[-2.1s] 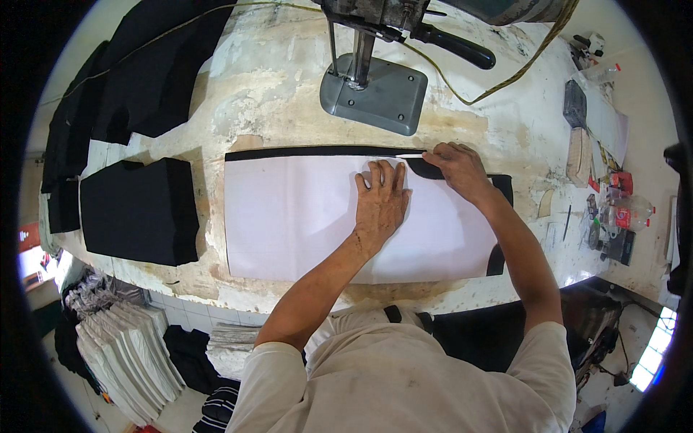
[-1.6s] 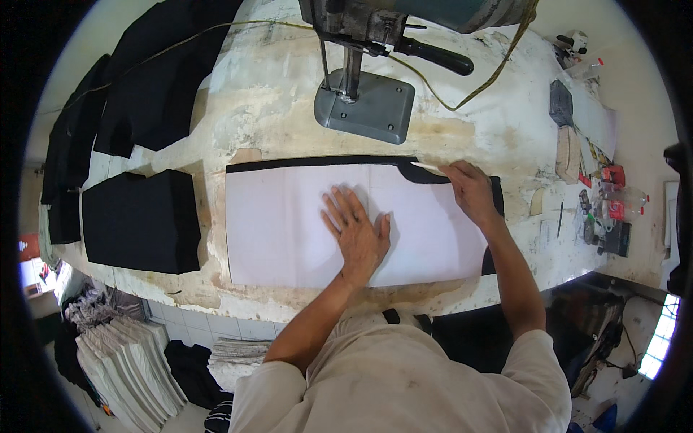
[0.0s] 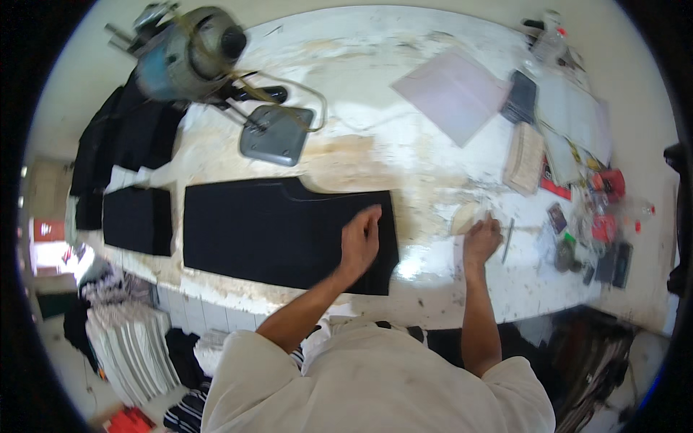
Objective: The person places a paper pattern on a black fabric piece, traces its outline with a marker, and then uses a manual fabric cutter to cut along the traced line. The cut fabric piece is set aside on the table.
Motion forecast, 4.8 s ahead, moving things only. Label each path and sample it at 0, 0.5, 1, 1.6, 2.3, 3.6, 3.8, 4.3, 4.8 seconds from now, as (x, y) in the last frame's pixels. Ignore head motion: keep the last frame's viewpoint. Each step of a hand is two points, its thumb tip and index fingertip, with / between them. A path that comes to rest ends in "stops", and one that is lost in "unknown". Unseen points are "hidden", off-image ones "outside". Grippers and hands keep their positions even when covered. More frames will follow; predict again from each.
blue and gray fabric cutting machine: (200, 74) (224, 69) (257, 62) (358, 74) (451, 98) (447, 293) (441, 312) (445, 335) (442, 327)
yellow power cord: (309, 93) (309, 93) (309, 93) (309, 93) (309, 93) (309, 93) (262, 174) (393, 16) hidden
left hand: (375, 219)/(377, 208) (346, 270)/(337, 252) (317, 276)/(315, 262) (361, 309)/(358, 299) (354, 308)/(349, 301) (239, 258)/(238, 233) (308, 203)/(322, 165) (408, 54)/(391, 63) unknown
right hand: (481, 221)/(491, 211) (263, 109)/(263, 86) (297, 108)/(302, 96) (392, 122)/(391, 105) (475, 121)/(462, 100) (446, 236)/(436, 208) (462, 265)/(457, 235) (452, 308)/(459, 282) (437, 313)/(445, 286)

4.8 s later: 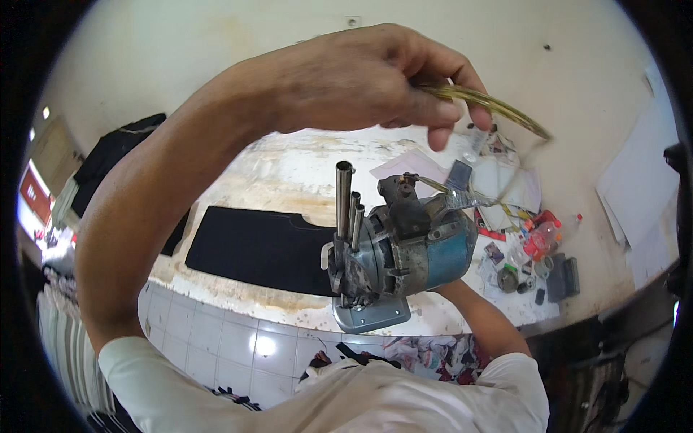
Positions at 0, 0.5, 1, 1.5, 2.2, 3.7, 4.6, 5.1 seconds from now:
blue and gray fabric cutting machine: (395, 251) (392, 253) (400, 262) (377, 299) (398, 333) (408, 327) (406, 315) (409, 326)
yellow power cord: (455, 93) (324, 340) (273, 341) stops
left hand: (458, 133)/(466, 127) (324, 368)/(342, 356) (309, 253)/(296, 234) (342, 227)/(346, 191) (309, 341)/(318, 345) (359, 221)/(361, 217) (334, 236)/(339, 235) (323, 293)/(342, 292)
right hand: (394, 269)/(398, 258) (393, 276)/(396, 266) (394, 301)/(399, 295) (378, 329)/(388, 326) (352, 349)/(363, 354) (343, 332)/(351, 344) (338, 333)/(344, 349) (341, 338)/(346, 353)

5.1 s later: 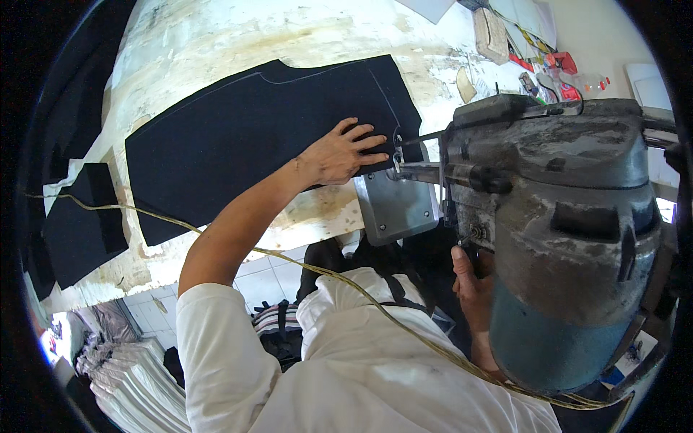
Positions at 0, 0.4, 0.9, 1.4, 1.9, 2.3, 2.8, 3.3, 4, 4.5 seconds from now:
blue and gray fabric cutting machine: (547, 222) (548, 221) (544, 209) (548, 201) (542, 200) (543, 202) (540, 200) (535, 189) (541, 189) (543, 179)
left hand: (357, 167)/(384, 157) (357, 169)/(385, 159) (357, 171)/(385, 159) (357, 174)/(386, 161) (360, 172)/(385, 163) (358, 171)/(384, 164) (364, 138)/(390, 128) (363, 141)/(390, 131) (363, 145)/(389, 134) (365, 137)/(389, 131)
right hand: (457, 249)/(460, 262) (455, 249)/(459, 260) (454, 238)/(457, 254) (450, 230)/(453, 252) (446, 219)/(444, 246) (437, 217)/(437, 239) (433, 213)/(454, 222) (422, 194)/(457, 192) (413, 181)/(445, 192) (431, 193)/(469, 184)

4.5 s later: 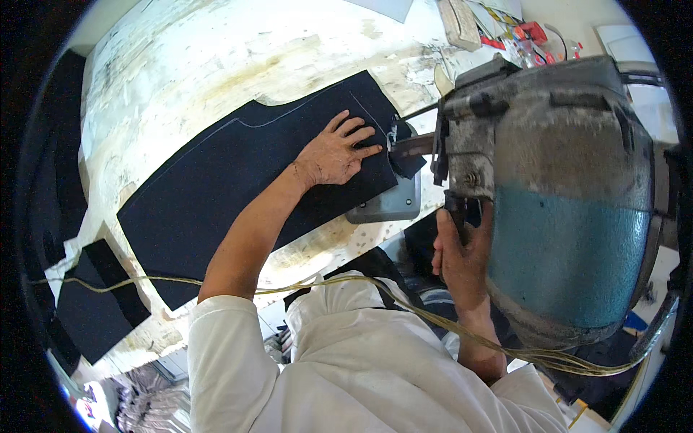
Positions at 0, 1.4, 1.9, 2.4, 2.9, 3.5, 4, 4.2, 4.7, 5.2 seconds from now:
blue and gray fabric cutting machine: (536, 184) (542, 153) (540, 135) (537, 117) (531, 101) (528, 93) (526, 99) (524, 98) (521, 83) (517, 76)
left hand: (357, 160)/(379, 149) (355, 165)/(378, 152) (355, 167)/(379, 152) (356, 167)/(379, 152) (359, 168)/(376, 152) (426, 167)/(423, 161) (434, 165)/(428, 161) stops
right hand: (436, 217)/(468, 196) (468, 202)/(476, 223) (467, 193)/(475, 211) (461, 180)/(470, 194) (457, 171)/(471, 146) (456, 168)/(469, 139) (456, 167)/(465, 162) (455, 164)/(464, 159) (452, 157)/(466, 125) (449, 149)/(464, 117)

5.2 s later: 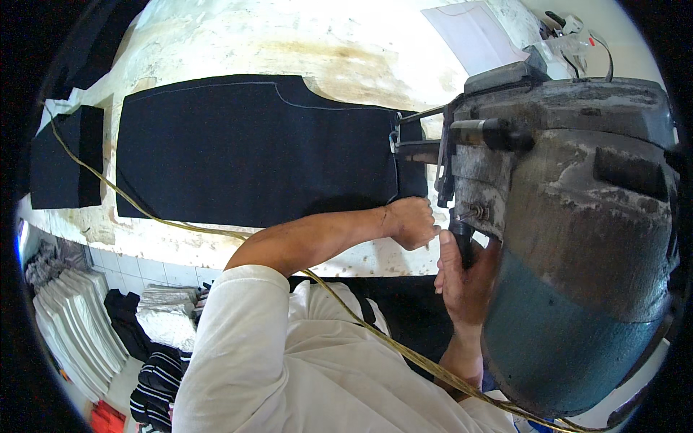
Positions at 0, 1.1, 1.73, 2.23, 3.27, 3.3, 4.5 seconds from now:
blue and gray fabric cutting machine: (552, 206) (559, 174) (558, 158) (559, 137) (506, 47) stops
black fabric offcut strip: (412, 170) (412, 170) (412, 170) (412, 170) (401, 203) (400, 200) (370, 390)
left hand: (423, 239)/(421, 230) (424, 241)/(421, 233) (426, 239)/(423, 232) (425, 238)/(423, 232) (388, 239)/(392, 231) (380, 235)/(385, 227) (246, 203)/(256, 198)
right hand: (447, 236)/(479, 213) (448, 216)/(484, 186) (448, 200)/(486, 176) (448, 187)/(483, 161) (446, 166)/(451, 162) (426, 172)/(439, 167) (372, 364)/(367, 369)

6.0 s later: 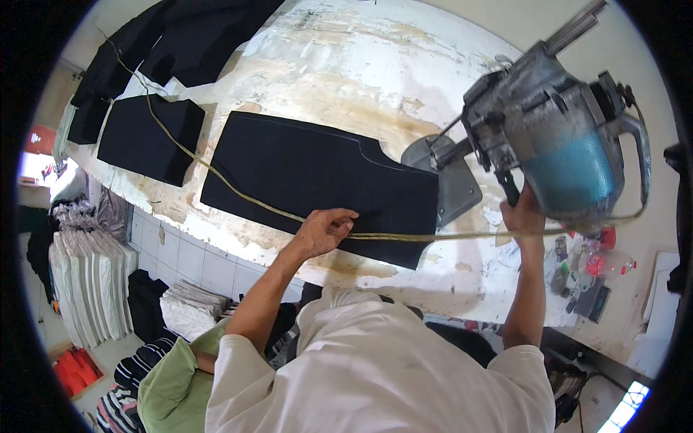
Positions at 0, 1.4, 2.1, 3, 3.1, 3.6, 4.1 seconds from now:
blue and gray fabric cutting machine: (536, 135) (538, 185) (543, 173) (553, 169) stops
yellow power cord: (341, 233) hidden (450, 49) (435, 68) stops
right hand: (506, 205)/(526, 174) (498, 216)/(515, 205) (511, 206)/(527, 192) (517, 198)/(529, 181) stops

